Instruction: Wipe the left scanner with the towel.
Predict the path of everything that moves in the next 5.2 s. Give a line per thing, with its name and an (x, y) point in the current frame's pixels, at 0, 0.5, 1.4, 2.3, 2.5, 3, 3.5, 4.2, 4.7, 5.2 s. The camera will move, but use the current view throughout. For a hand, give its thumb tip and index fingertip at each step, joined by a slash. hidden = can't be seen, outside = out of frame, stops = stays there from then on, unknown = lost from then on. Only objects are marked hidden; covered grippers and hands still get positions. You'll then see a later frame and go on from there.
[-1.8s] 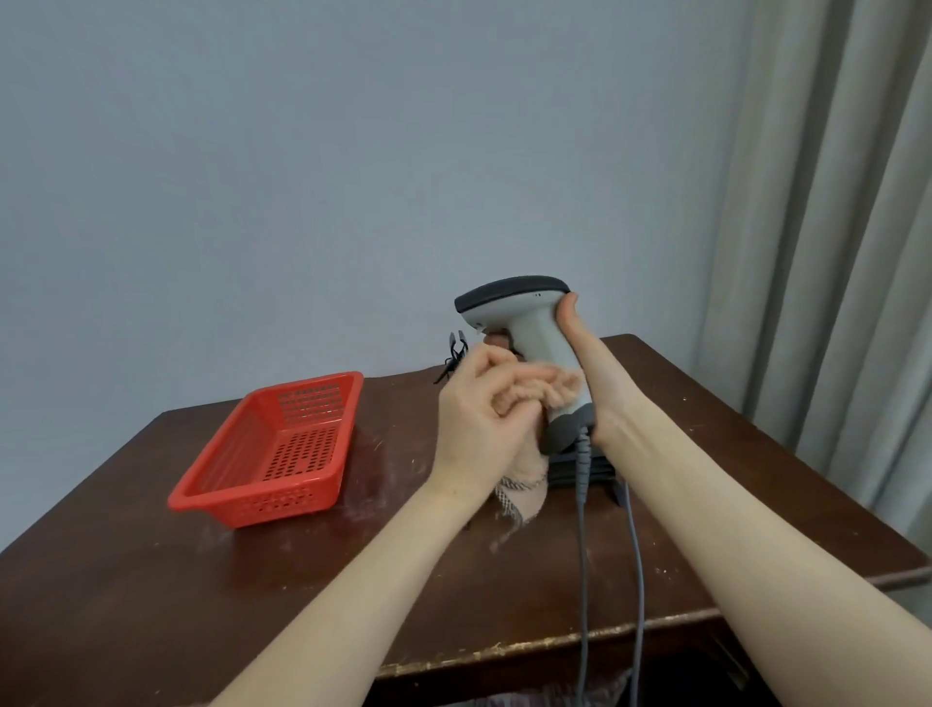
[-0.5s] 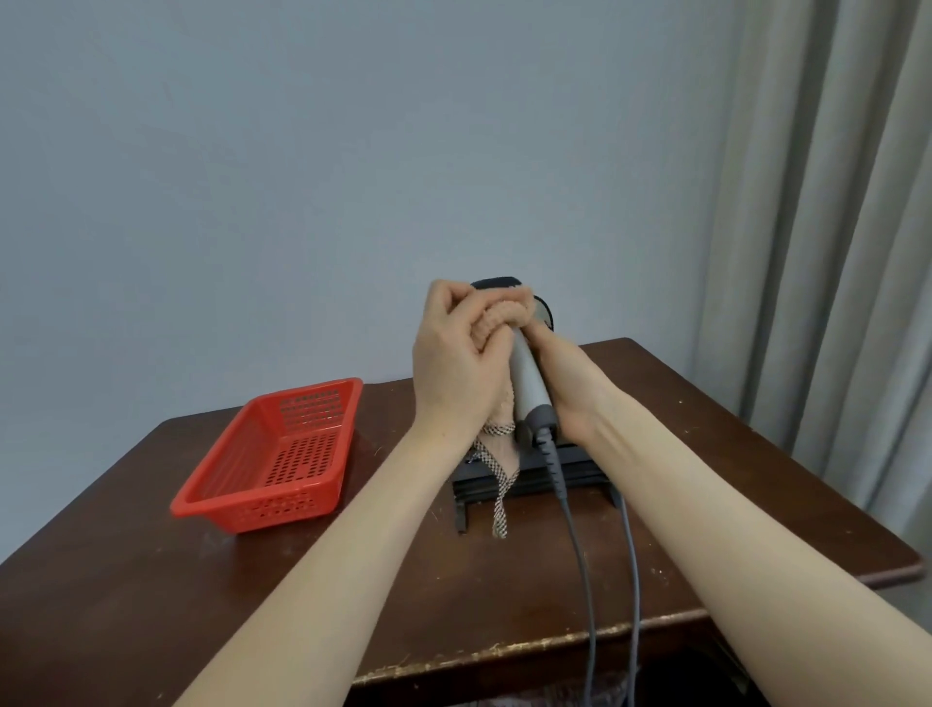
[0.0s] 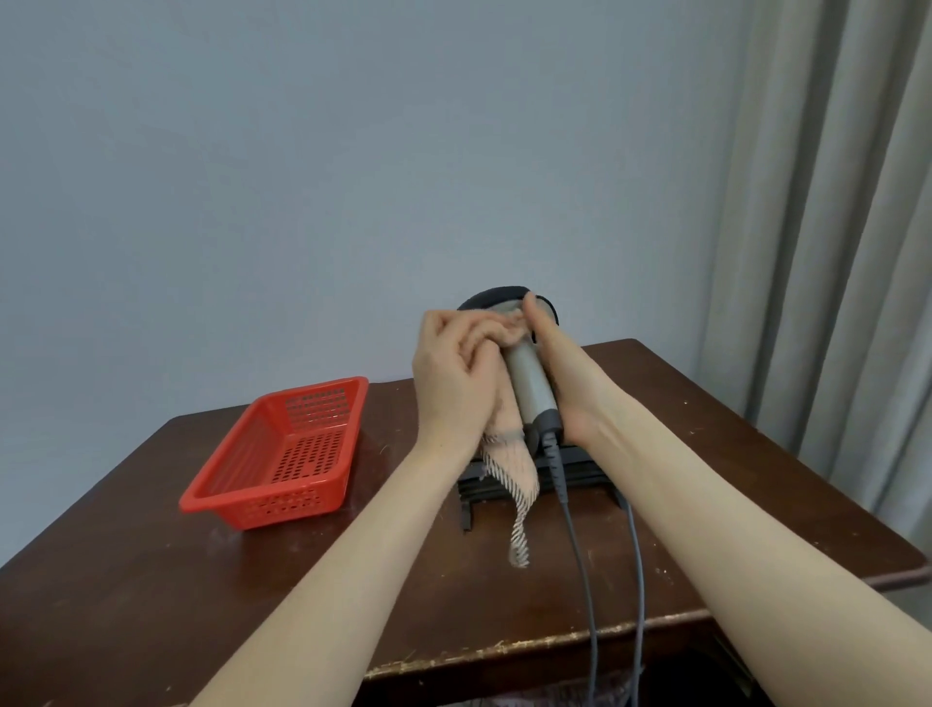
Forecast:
gray corded barcode scanner: (524, 361) (533, 343) (490, 344) (483, 353) (475, 342) (474, 339) (474, 355) (474, 345) (472, 347) (465, 355)
beige towel with checkered trim: (504, 415) (501, 423) (523, 417) (533, 417) (529, 413) (533, 437) (528, 442) (542, 444) (535, 460) (543, 458)
left hand: (481, 347)/(507, 333) (482, 355)/(480, 351) (511, 383)/(513, 359) (480, 352)/(507, 351) (473, 352)/(502, 358) (467, 349)/(497, 357) (476, 367)/(496, 358) (457, 357)/(498, 364) (466, 355)/(492, 367) (453, 368)/(481, 379)
right hand: (513, 295)/(477, 334) (523, 297)/(491, 325) (504, 337)/(505, 346) (500, 331)/(468, 314) (507, 346)/(486, 336) (500, 361)/(489, 352) (494, 361)/(476, 352) (502, 367)/(480, 357) (495, 371)/(478, 368) (493, 383)/(499, 381)

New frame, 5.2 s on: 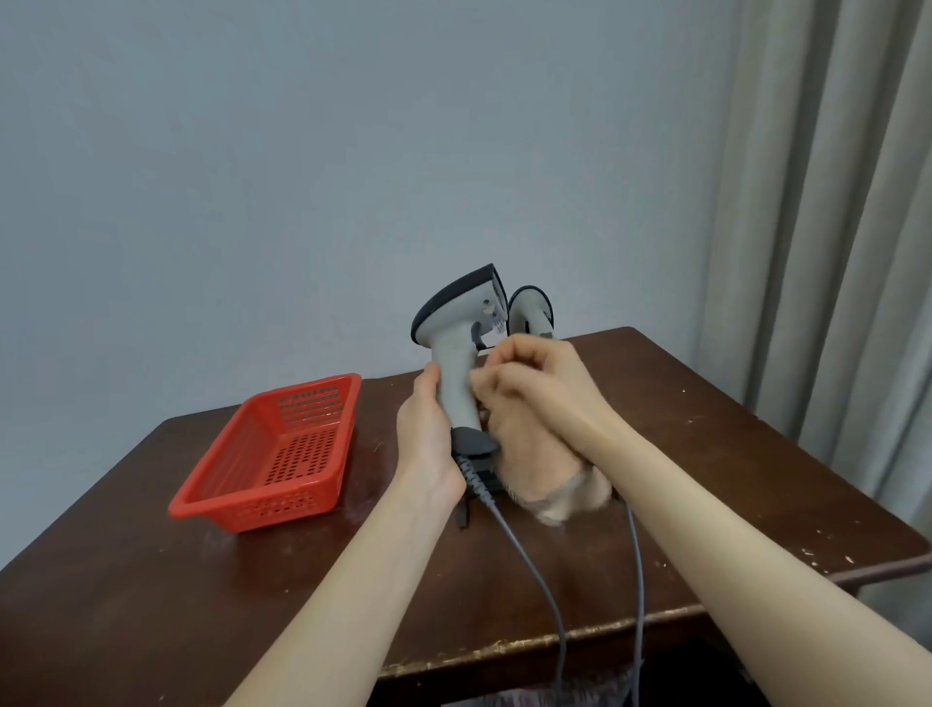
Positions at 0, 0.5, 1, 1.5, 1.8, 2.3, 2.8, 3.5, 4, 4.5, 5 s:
gray corded barcode scanner: (454, 350) (433, 363) (437, 370) (430, 343) (417, 356) (451, 392) (461, 387) (477, 393) (475, 394) (475, 393) (461, 394)
beige towel with checkered trim: (536, 455) (494, 409) (498, 413) (503, 451) (507, 460) (514, 417) (517, 422) (522, 436) (538, 440) (544, 445) (554, 451)
left hand: (442, 363)/(471, 374) (453, 370)/(470, 389) (456, 379)/(473, 394) (442, 353)/(460, 364) (433, 366)/(451, 377) (441, 386)/(482, 403) (459, 379)/(492, 402) (472, 372)/(517, 388) (468, 379)/(502, 415) (466, 375)/(497, 414) (454, 379)/(489, 411)
right hand: (483, 379)/(488, 377) (509, 393)/(500, 366) (490, 373)/(489, 378) (488, 417)/(455, 370) (478, 392)/(487, 404) (501, 324)/(497, 347) (492, 333)/(469, 314) (483, 332)/(462, 315) (517, 340)/(499, 332) (530, 332)/(507, 331) (534, 350)/(544, 363)

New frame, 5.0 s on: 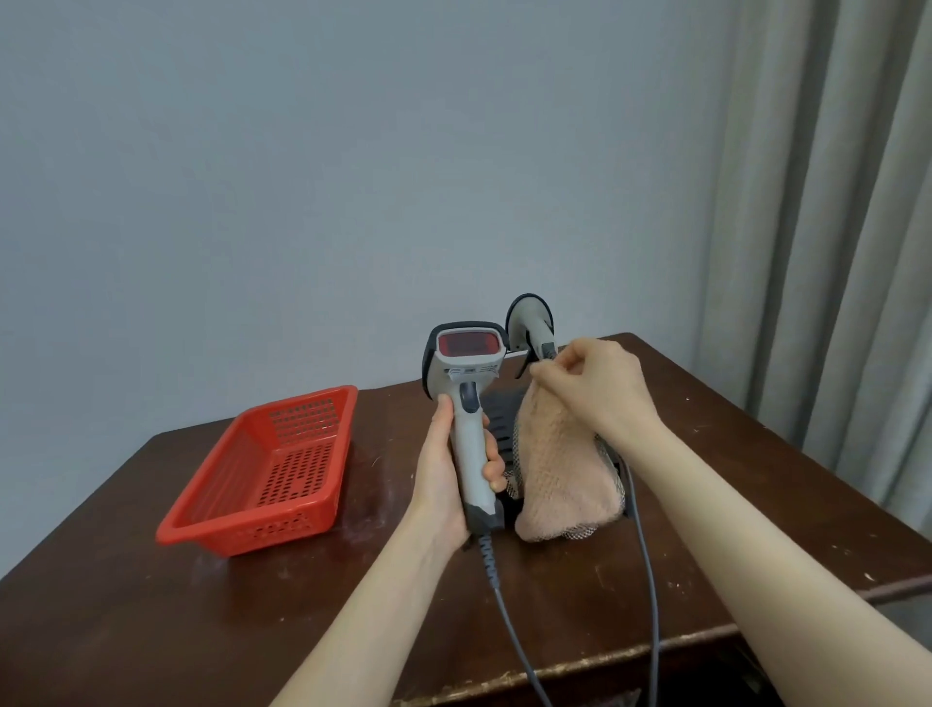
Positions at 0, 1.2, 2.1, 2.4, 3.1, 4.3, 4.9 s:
gray corded barcode scanner: (465, 408) (490, 424) (488, 420) (493, 418) (480, 410) (489, 414) (480, 417)
beige towel with checkered trim: (562, 466) (558, 451) (569, 442) (563, 456) (559, 465) (558, 466) (569, 454)
left hand: (457, 393)/(494, 426) (485, 406)/(517, 446) (481, 402)/(514, 440) (483, 399)/(516, 440) (470, 389)/(505, 435) (483, 391)/(515, 435) (471, 395)/(498, 429)
right hand: (539, 361)/(550, 375) (539, 329)/(527, 339) (554, 321)/(549, 319) (543, 341)/(539, 340) (544, 361)/(529, 356) (500, 355)/(497, 346) (569, 348)/(566, 344)

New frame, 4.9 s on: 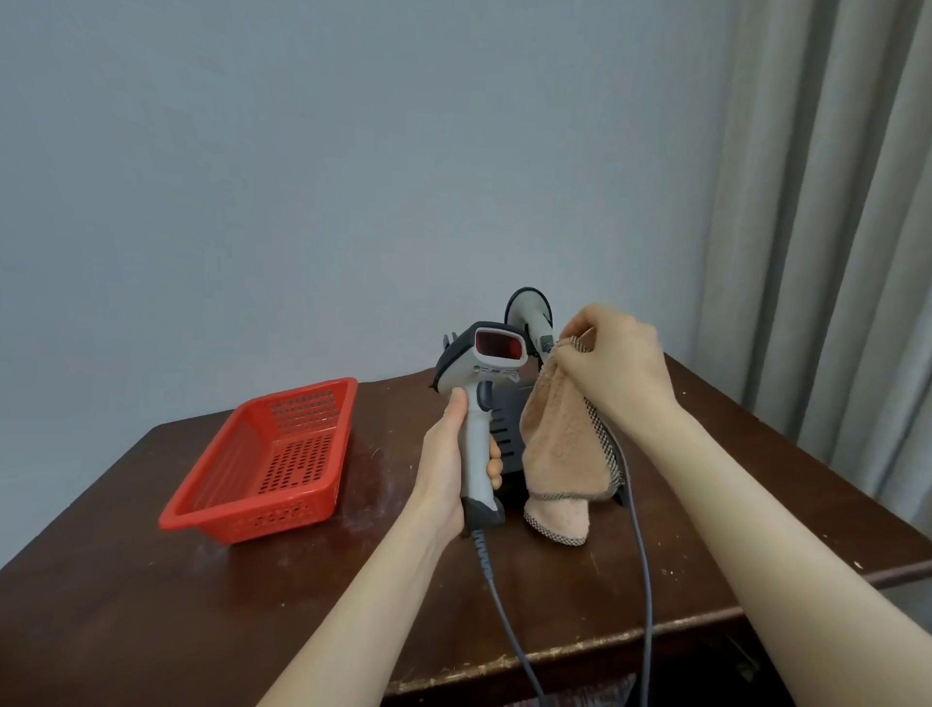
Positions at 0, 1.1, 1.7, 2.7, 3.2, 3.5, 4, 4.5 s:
left hand: (469, 386)/(496, 420) (469, 385)/(489, 422) (477, 383)/(495, 421) (487, 377)/(517, 420) (479, 371)/(505, 424) (480, 374)/(504, 419) (490, 379)/(526, 420) (485, 374)/(525, 415)
right hand: (566, 340)/(563, 336) (543, 364)/(550, 362) (540, 357)/(532, 342) (509, 334)/(500, 319) (529, 346)/(528, 329) (540, 347)/(527, 333) (508, 338)/(495, 328) (522, 343)/(496, 319)

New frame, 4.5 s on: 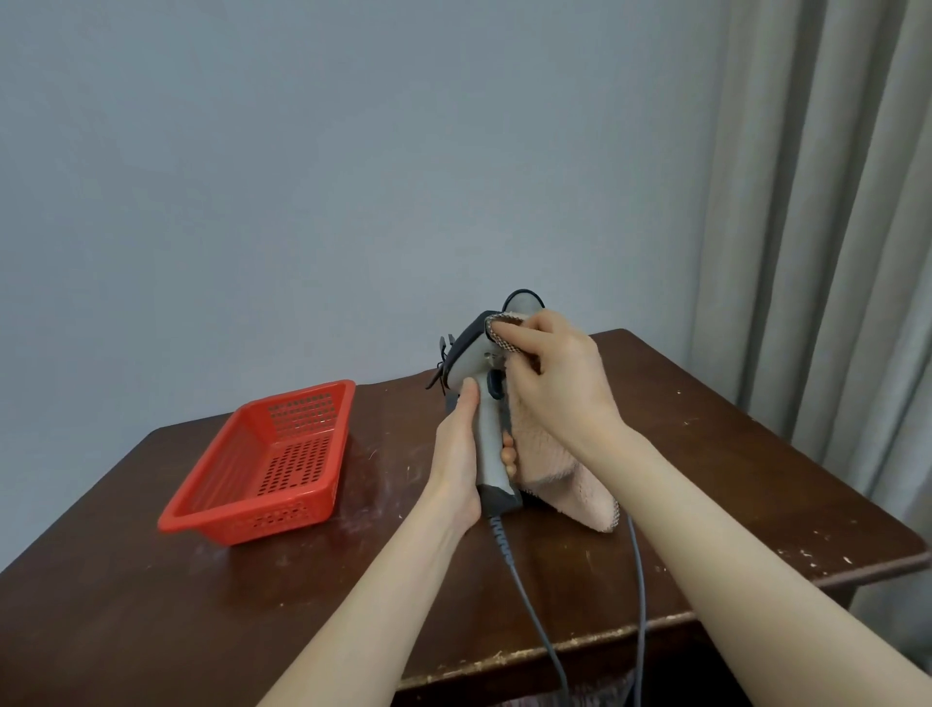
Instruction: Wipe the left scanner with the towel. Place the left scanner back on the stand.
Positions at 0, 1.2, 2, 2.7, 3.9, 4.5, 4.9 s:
gray corded barcode scanner: (486, 396) (480, 407) (478, 393) (452, 369) (460, 279) (452, 307) (452, 301)
beige towel with checkered trim: (548, 449) (551, 445) (549, 442) (547, 523) stops
left hand: (480, 376)/(519, 415) (475, 388)/(504, 433) (471, 376)/(493, 412) (450, 362)/(464, 385) (437, 297)/(456, 286) (491, 385)/(430, 358) (475, 381)/(451, 371)
right hand: (516, 345)/(491, 321) (532, 325)/(527, 327) (536, 330)/(510, 326) (542, 500)/(544, 507) (451, 298)/(468, 315) (449, 316)/(471, 328) (449, 306)/(461, 316)

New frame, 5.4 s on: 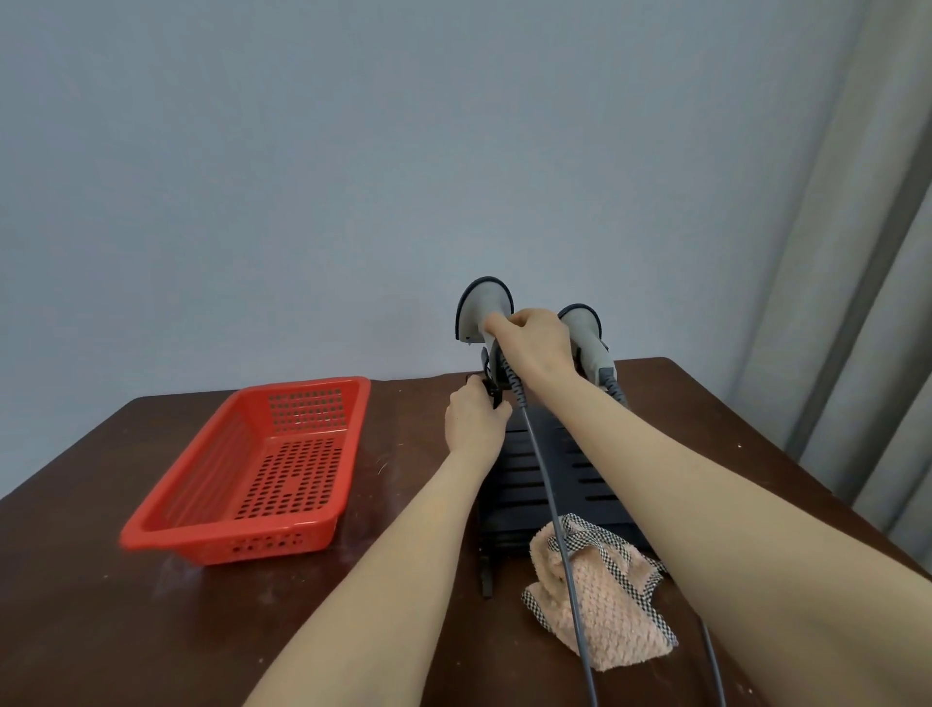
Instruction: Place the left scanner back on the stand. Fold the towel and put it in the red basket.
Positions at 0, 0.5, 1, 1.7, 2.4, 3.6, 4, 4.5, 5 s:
gray corded barcode scanner: (489, 318) (488, 328) (485, 332) (490, 345) (492, 343) (505, 352) (505, 375) (505, 375) hidden
beige towel with checkered trim: (599, 593) (599, 593) (599, 593) (599, 593) (599, 593) (599, 593) (603, 599) (610, 532) (541, 356)
left hand: (496, 398)/(489, 397) (500, 398)/(490, 400) (499, 400)/(491, 401) (491, 401)/(492, 399) (504, 400)/(487, 378) (505, 371)/(510, 349) (563, 444)/(581, 425) (637, 388)/(625, 390) (556, 270)/(551, 288)
right hand: (491, 327)/(515, 342) (489, 336)/(509, 350) (486, 342)/(504, 352) (492, 356)/(508, 368) (498, 347)/(502, 369) (552, 389)/(551, 368) (585, 573)/(630, 561) (616, 399)/(591, 417) (573, 230)/(557, 282)

